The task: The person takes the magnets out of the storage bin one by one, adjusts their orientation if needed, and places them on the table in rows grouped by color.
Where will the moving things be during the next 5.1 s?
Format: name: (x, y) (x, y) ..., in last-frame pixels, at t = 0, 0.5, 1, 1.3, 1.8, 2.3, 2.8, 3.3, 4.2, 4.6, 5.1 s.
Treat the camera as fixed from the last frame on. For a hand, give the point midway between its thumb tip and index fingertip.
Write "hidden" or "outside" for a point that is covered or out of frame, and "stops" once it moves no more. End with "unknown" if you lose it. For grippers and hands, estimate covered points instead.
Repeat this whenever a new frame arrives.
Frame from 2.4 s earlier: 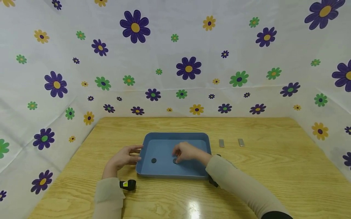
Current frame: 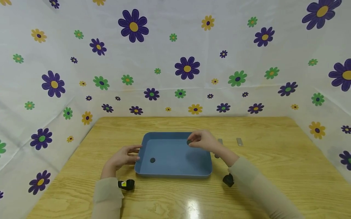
dark round magnet: (189, 142) (215, 143) (228, 146) (230, 150) (231, 154) (233, 156) stops
right hand: (189, 142) (215, 143) (227, 146) (229, 149) (230, 153) (232, 156) (233, 156) (228, 148) (210, 144) (196, 145) (176, 147)

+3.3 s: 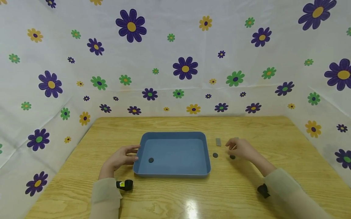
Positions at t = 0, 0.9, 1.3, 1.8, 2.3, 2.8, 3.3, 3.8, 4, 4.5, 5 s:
right hand: (226, 148) (208, 144) (194, 145) (174, 147) (160, 147) (152, 151) (151, 154) (152, 158) stops

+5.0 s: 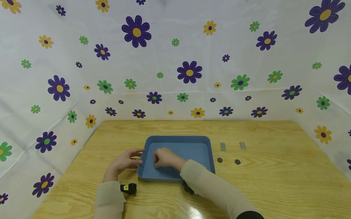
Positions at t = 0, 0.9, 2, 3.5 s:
dark round magnet: (154, 162) (158, 157) (195, 151) (255, 160)
right hand: (157, 164) (159, 157) (195, 151) (252, 159)

